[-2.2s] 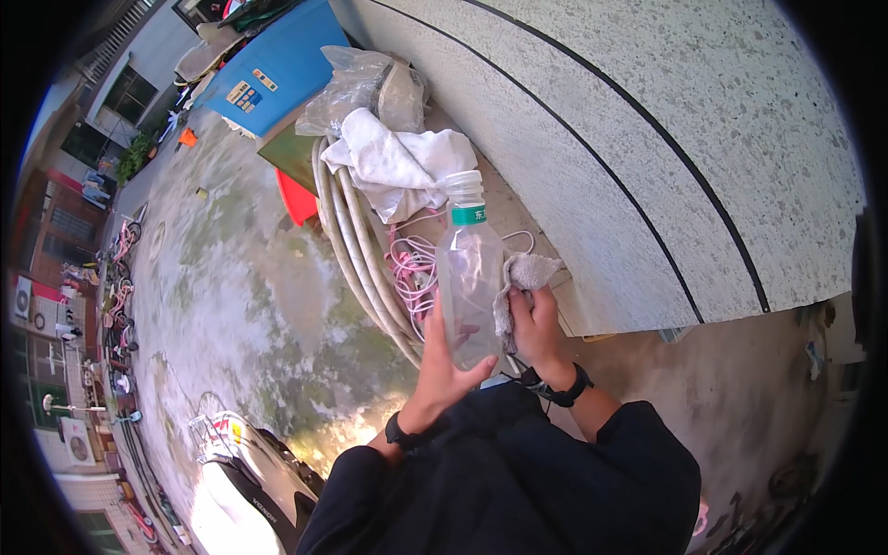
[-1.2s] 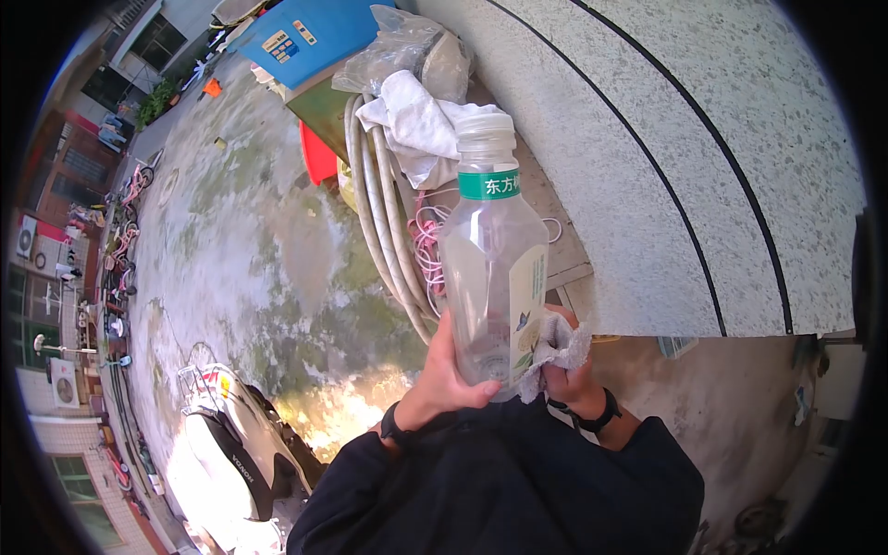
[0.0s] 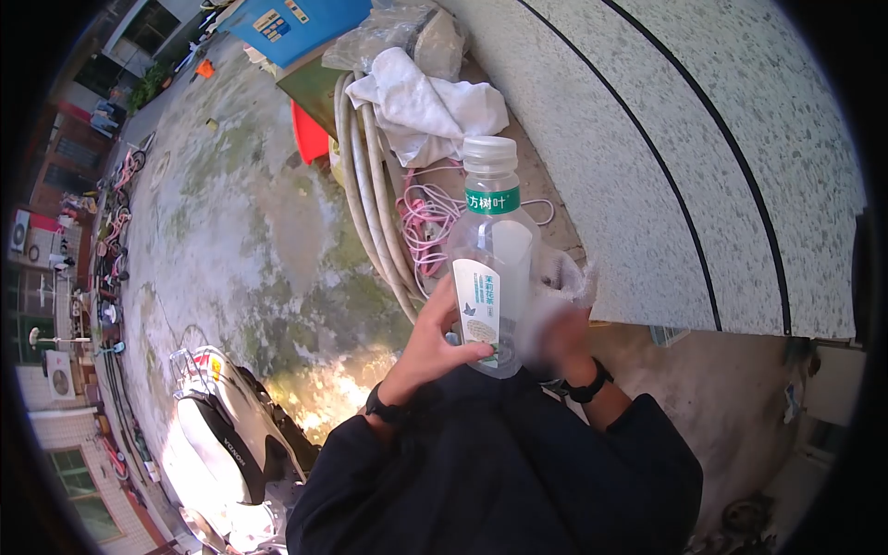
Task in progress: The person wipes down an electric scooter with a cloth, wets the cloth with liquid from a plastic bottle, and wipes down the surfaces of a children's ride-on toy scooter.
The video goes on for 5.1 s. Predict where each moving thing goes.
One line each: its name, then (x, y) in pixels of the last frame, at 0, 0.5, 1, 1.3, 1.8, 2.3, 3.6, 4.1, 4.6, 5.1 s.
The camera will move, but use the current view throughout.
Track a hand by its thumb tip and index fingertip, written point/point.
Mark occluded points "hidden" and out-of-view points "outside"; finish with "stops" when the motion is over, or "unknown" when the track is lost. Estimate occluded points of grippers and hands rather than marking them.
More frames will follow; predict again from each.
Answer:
clear plastic bottle with green label: (493, 266) (460, 272) (391, 266) (403, 275) (443, 239) (363, 236) (522, 195) (512, 197) stops
small grey cloth: (561, 286) (530, 286) (479, 319) (480, 251) (485, 290) (456, 283) (550, 328) (527, 295) (349, 254) (320, 185)
left hand: (489, 349)/(471, 270) (467, 360)/(447, 263) (419, 343)/(399, 258) (427, 361)/(425, 270) (448, 317)/(412, 248) (388, 307)/(379, 255) (535, 207)/(492, 188) (482, 329)/(483, 270) (341, 272)/(341, 241) (321, 203)/(323, 184)
right hand: (528, 297)/(529, 266) (491, 295)/(501, 238) (463, 340)/(461, 301) (457, 296)/(453, 252) (457, 293)/(484, 233) (441, 296)/(433, 258) (573, 315)/(557, 306) (534, 292)/(536, 280) (329, 271)/(345, 239) (311, 198)/(319, 175)

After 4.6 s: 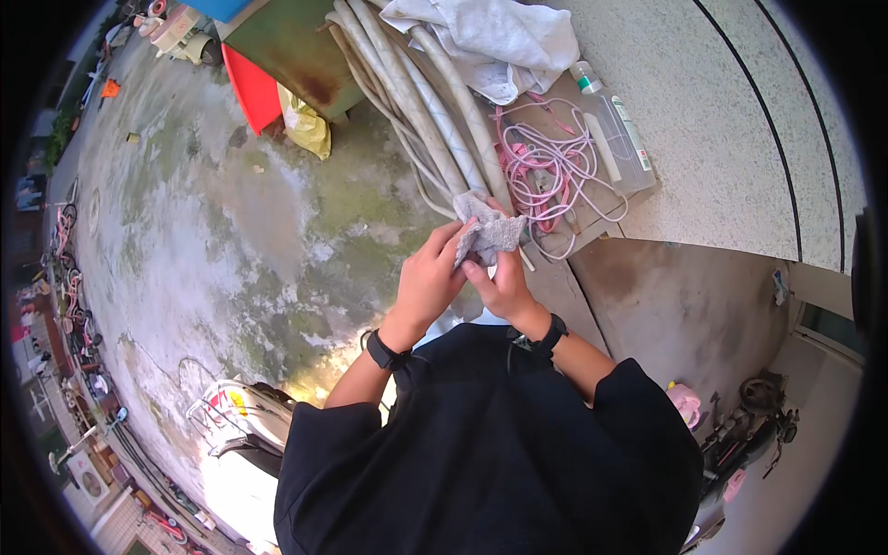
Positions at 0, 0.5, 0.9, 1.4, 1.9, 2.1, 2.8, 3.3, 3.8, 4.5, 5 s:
small grey cloth: (486, 232) (404, 141) (417, 212) (263, 130) (190, 81) (184, 58) outside outside outside outside outside
left hand: (469, 258)/(471, 217) (401, 167)/(403, 139) (416, 241)/(420, 203) (273, 163)/(253, 108) (207, 112)/(188, 79) (194, 80)/(186, 55) outside (209, 14)/outside outside outside outside
right hand: (466, 263)/(475, 213) (396, 162)/(408, 125) (405, 240)/(425, 199) (253, 147)/(256, 118) (180, 86)/(180, 56) (171, 71)/(174, 53) (199, 4)/outside outside outside outside outside

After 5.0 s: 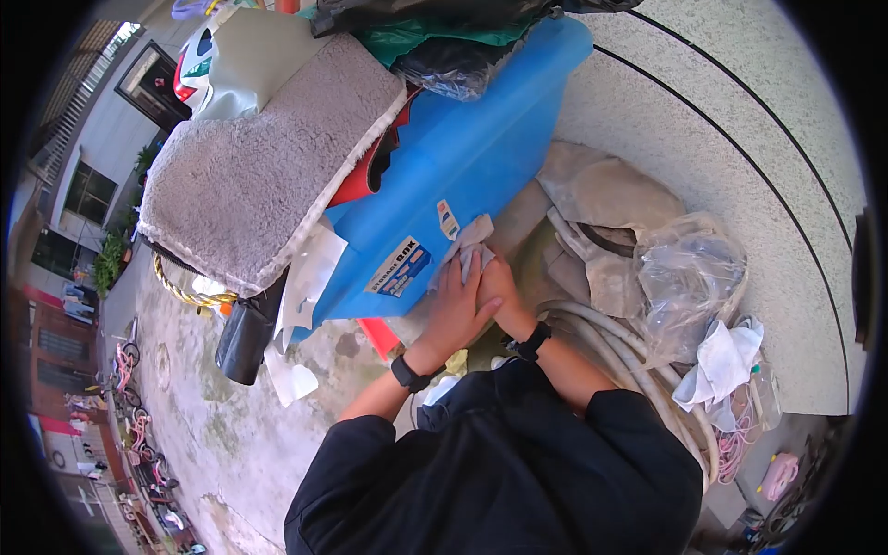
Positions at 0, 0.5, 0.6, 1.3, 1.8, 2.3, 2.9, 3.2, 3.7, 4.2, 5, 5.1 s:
small grey cloth: (468, 250) (375, 317) (365, 318) (452, 267) (495, 197) (393, 192) (438, 149) (387, 235) (479, 137) (528, 69) (439, 247) (429, 261)
left hand: (499, 301)/(475, 252) (402, 360)/(377, 330) (387, 360)/(364, 332) (467, 308)/(458, 267) (538, 312)/(487, 228) (478, 292)/(375, 238) (518, 250)/(447, 173) (472, 344)/(384, 305) (537, 230)/(502, 149) (586, 152)/(554, 73) (461, 318)/(420, 269) (450, 331)/(411, 281)
right hand: (463, 270)/(464, 253) (391, 350)/(380, 310) (378, 353)/(367, 303) (463, 279)/(460, 252) (489, 230)/(522, 173) (389, 248)/(375, 194) (448, 194)/(440, 144) (376, 308)/(361, 249) (482, 154)/(488, 118) (533, 110)/(546, 80) (426, 276)/(436, 239) (419, 293)/(423, 257)

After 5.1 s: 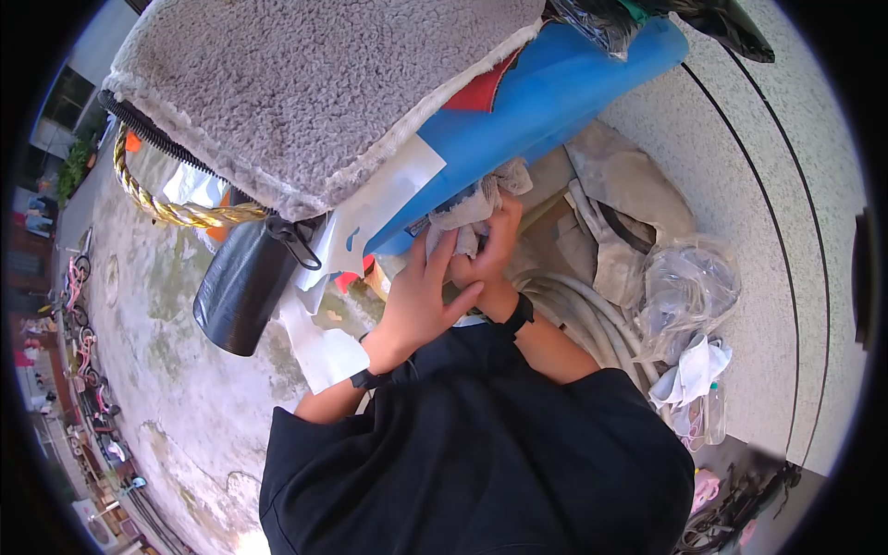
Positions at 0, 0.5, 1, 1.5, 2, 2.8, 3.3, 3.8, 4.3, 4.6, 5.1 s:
small grey cloth: (475, 205) (383, 222) (298, 242) (295, 196) (302, 215) (258, 118) (304, 234) (350, 249) (218, 220) (189, 160) (183, 168)
left hand: (480, 288)/(450, 224) (377, 327)/(369, 280) (295, 320)/(280, 257) (289, 224)/(292, 195) (286, 247)/(301, 210) (260, 137)/(261, 117) (279, 243)/(287, 212) (327, 255)/(341, 238) (214, 256)/(199, 230) (188, 177)/(178, 136) (186, 187)/(179, 144)
right hand: (450, 238)/(470, 199) (380, 272)/(403, 239) (304, 278)/(306, 250) (285, 227)/(293, 189) (294, 239)/(322, 222) (256, 149)/(252, 121) (317, 249)/(322, 239) (352, 264)/(365, 255) (208, 237)/(212, 228) (190, 178)/(185, 148) (190, 186)/(185, 158)

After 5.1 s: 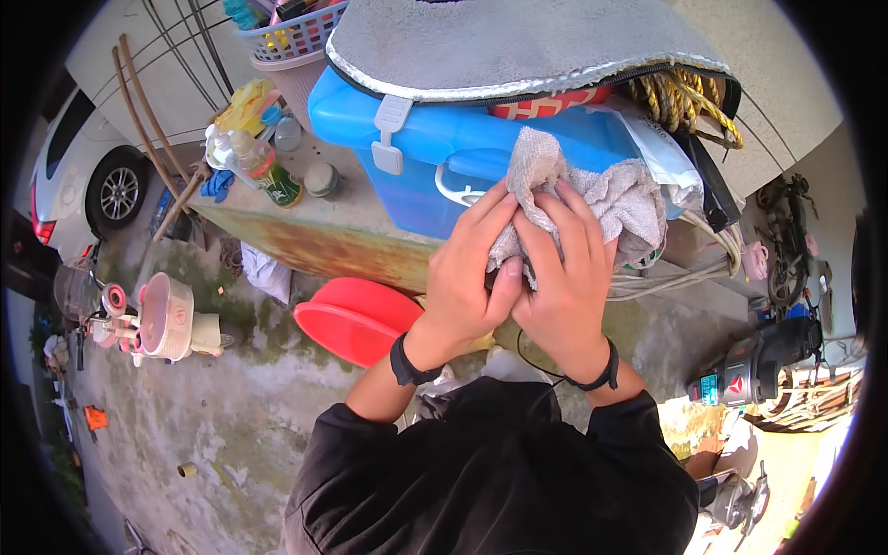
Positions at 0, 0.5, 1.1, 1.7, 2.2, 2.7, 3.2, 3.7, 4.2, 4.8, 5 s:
small grey cloth: (579, 198) (529, 185) (531, 202) (463, 412) (408, 477) (231, 436) (178, 363) (153, 334) (143, 313) (142, 307) (146, 288)
left hand: (515, 258)/(509, 194) (467, 257)/(453, 190) (471, 272)/(458, 207) (480, 445)/(466, 385) (406, 480)/(396, 467) (233, 447)/(218, 420) (181, 380)/(175, 353) (153, 333)/(157, 327) (143, 314)/(144, 310) (141, 318)/(138, 313) (146, 299)/(143, 293)
right hand: (515, 255)/(518, 211) (471, 251)/(477, 206) (476, 258)/(475, 221) (480, 421)/(474, 389) (410, 499)/(409, 452) (240, 444)/(226, 415) (176, 362)/(167, 349) (150, 346)/(145, 316) (146, 321)/(136, 306) (145, 319)/(137, 312) (149, 300)/(142, 291)

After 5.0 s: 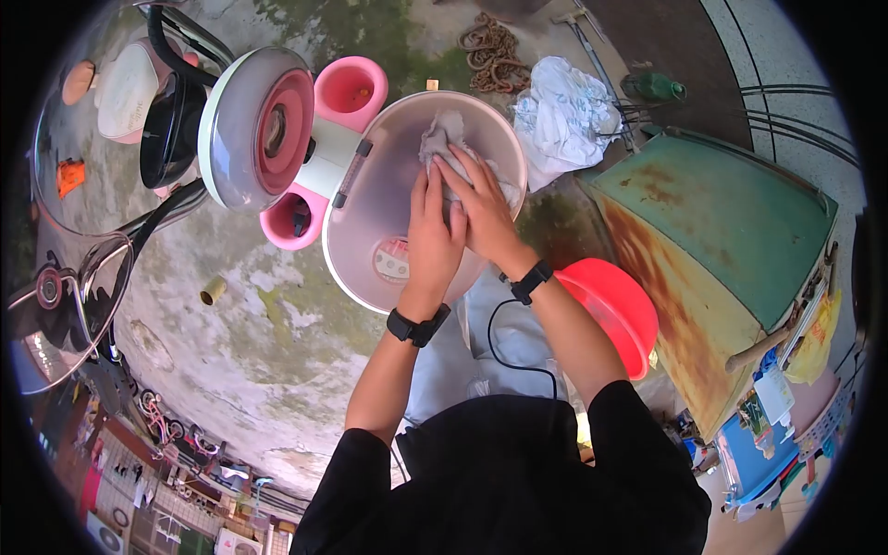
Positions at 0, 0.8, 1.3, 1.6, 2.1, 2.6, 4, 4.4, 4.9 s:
small grey cloth: (458, 157) (436, 130) (511, 135) (494, 201) (390, 274) (389, 208) (402, 224) (443, 264) (454, 247)
left hand: (454, 205)/(435, 164) (422, 170)/(406, 137) (499, 178)/(494, 141) (485, 253)/(488, 214) (366, 320)/(361, 289) (376, 243)/(374, 211) (378, 263)/(374, 228) (431, 318)/(430, 283) (439, 298)/(438, 262)
right hand: (456, 205)/(440, 158) (422, 175)/(411, 133) (493, 182)/(500, 138) (485, 252)/(494, 210) (371, 317)/(366, 284) (374, 247)/(378, 206) (379, 264)/(383, 228) (432, 316)/(436, 282) (439, 295)/(446, 256)

